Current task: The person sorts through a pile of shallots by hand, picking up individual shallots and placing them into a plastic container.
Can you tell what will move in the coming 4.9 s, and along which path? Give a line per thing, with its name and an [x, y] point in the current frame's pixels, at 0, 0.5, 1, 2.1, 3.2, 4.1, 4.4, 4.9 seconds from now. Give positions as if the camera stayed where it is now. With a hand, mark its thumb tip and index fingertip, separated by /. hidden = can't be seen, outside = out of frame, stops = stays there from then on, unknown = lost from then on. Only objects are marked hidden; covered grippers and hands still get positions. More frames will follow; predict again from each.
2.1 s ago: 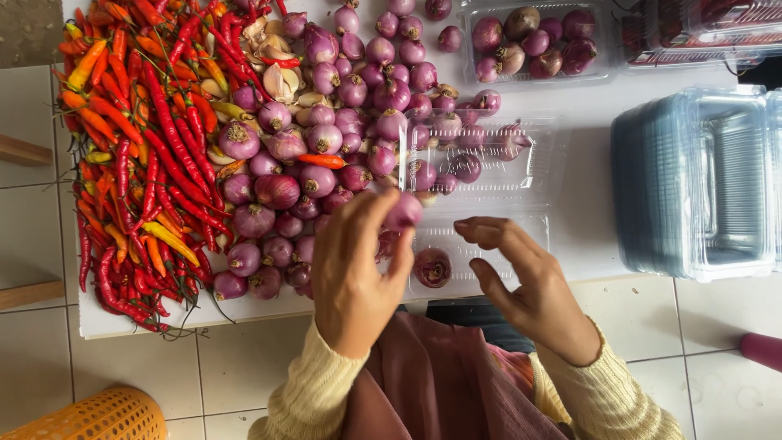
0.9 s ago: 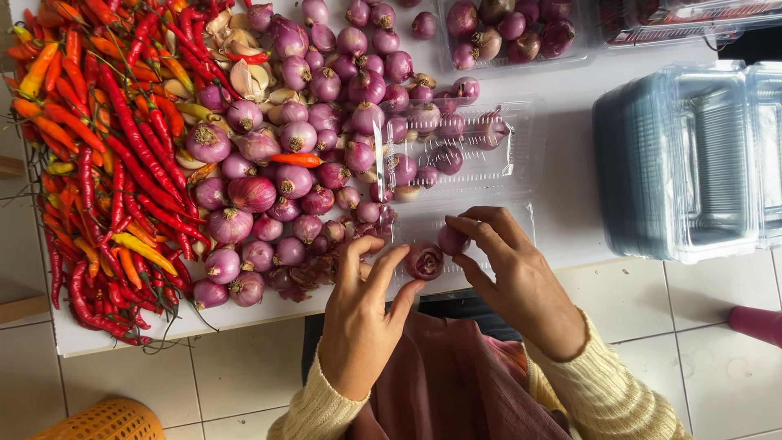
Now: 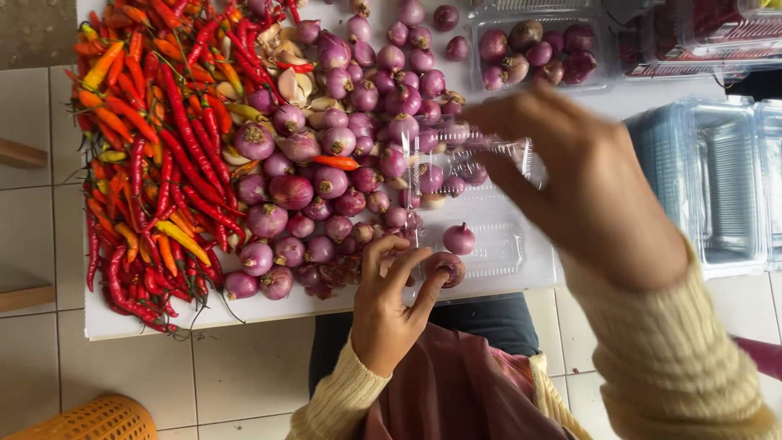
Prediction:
small pinkish shallot: hidden [365, 4] hidden [474, 204] [473, 264] [481, 263] [476, 266] [480, 256]
left hand: [442, 274]/[430, 253] [431, 273]/[425, 253] [427, 270]/[420, 252] [439, 274]/[424, 248] [480, 279]/[461, 257] [457, 276]/[448, 254] stops
right hand: [473, 144]/[465, 121] outside outside [493, 210]/[472, 183] [493, 262]/[478, 254] [486, 273]/[476, 256] [476, 278]/[483, 261] [476, 191]/[471, 181]

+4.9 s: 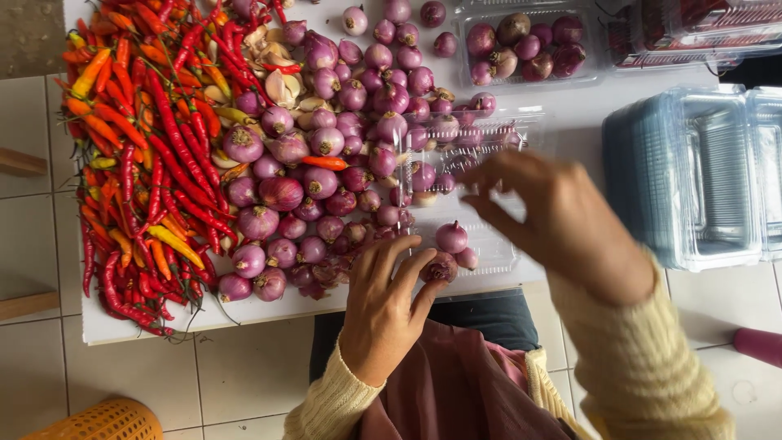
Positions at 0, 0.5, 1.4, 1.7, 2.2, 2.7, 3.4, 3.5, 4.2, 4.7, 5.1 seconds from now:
medium purple shallot: hidden outside [437, 108] [499, 171] [503, 234] [482, 240] [481, 240] [482, 242] [483, 235] [498, 246] [498, 246]
left hand: [442, 276]/[434, 253] [424, 285]/[418, 260] [419, 278]/[412, 257] [432, 274]/[425, 254] [450, 273]/[443, 253] [450, 273]/[444, 254] [448, 273]/[443, 253] [448, 273]/[442, 252] [446, 273]/[440, 252] [388, 178]/[371, 138] [388, 176]/[373, 143]
right hand: [462, 192]/[457, 183] outside unknown

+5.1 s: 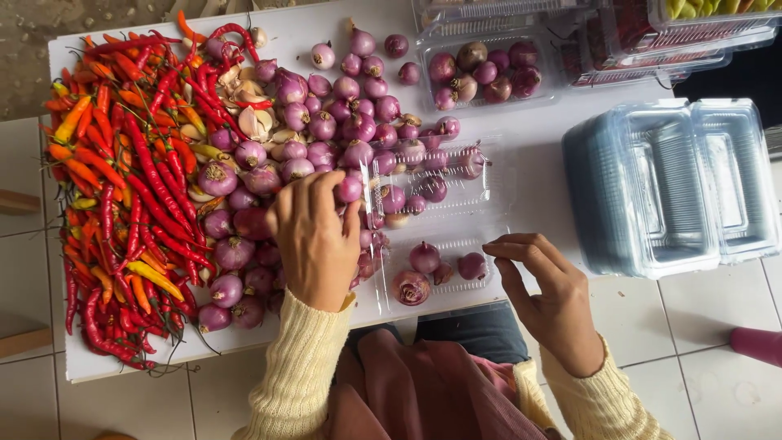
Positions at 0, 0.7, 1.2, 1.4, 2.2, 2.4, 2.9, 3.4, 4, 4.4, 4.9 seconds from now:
plump purple shallot: [349, 188] [457, 269] [450, 256] stops
purple shallot with dry stem: [362, 42] [362, 42] [362, 42] [362, 42] [362, 42] [362, 42] [362, 42] [358, 30] [352, 15] [348, 5] [446, 259]
left hand: [359, 204]/[340, 174] [445, 278]/[453, 251] [439, 289]/[428, 261] [438, 289]/[426, 262] [438, 290]/[426, 264] [438, 290]/[425, 263] [438, 291]/[425, 266] [436, 293]/[425, 265] [436, 290]/[423, 262] [435, 291]/[423, 263] [448, 298]/[417, 254]
right hand: [501, 256]/[488, 253] [453, 284]/[457, 248] [454, 266]/[455, 244] [462, 263]/[460, 243] [453, 262]/[455, 241] [454, 260]/[456, 240] [318, 182]/[301, 177] [355, 34]/[328, 29] [357, 31]/[351, 12] [340, 10]/[351, 13] [464, 272]/[448, 233]

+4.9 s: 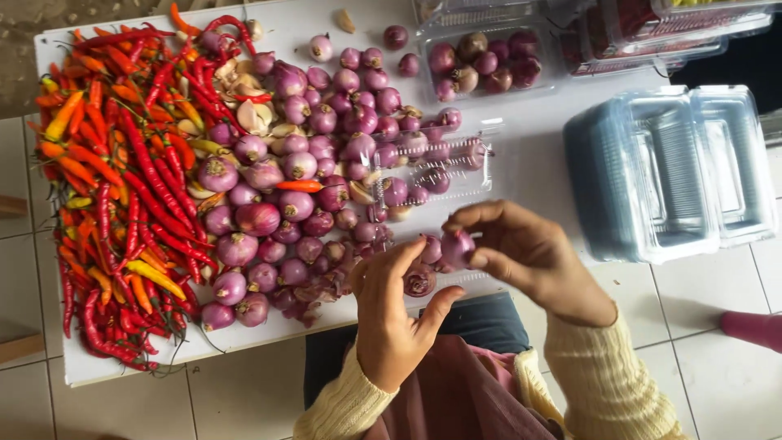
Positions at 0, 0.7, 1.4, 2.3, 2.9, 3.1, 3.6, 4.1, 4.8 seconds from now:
purple shallot with dry stem: [457, 248] [480, 262] [486, 238] stops
dark red shallot: [395, 37] [395, 37] [395, 37] hidden hidden hidden [386, 91] [513, 268] [503, 271]
left hand: [460, 287]/[428, 243] [478, 280]/[471, 243] [487, 278]/[485, 261] [448, 285]/[453, 268] [412, 287]/[419, 273] [413, 286]/[419, 272] [426, 284]/[423, 273] [486, 292]/[488, 278] [481, 284]/[485, 268]
right hand: [476, 260]/[459, 222] [493, 279]/[485, 235] [487, 246]/[486, 228] [394, 56]/[378, 41] [399, 45]/[383, 38] [396, 56]/[360, 26] [391, 98]/[387, 82] [518, 276]/[508, 263] [504, 277]/[500, 259]

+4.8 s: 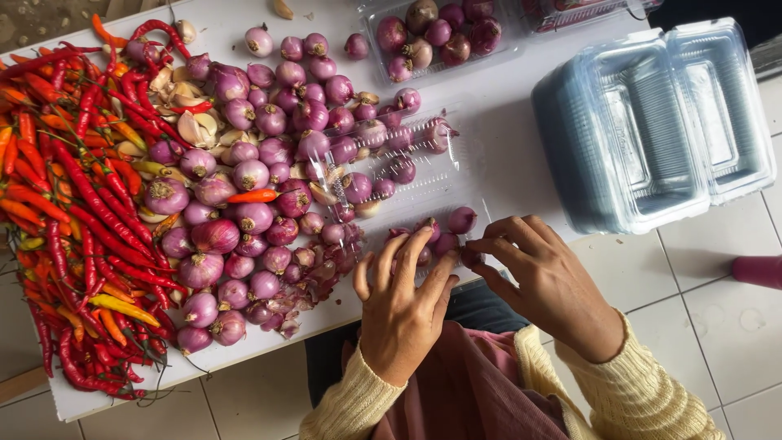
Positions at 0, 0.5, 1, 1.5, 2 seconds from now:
small purple shallot: [357, 46] [357, 46] [351, 46] [337, 59] [424, 225]
left hand: [450, 272]/[451, 255] [352, 79]/[353, 73] [359, 59]/[345, 40] [337, 83]/[336, 47] [412, 234]/[417, 210]
right hand: [473, 262]/[467, 244] [493, 254]/[481, 244] [512, 250]/[500, 243] [507, 250]/[494, 245] [469, 266]/[464, 232]

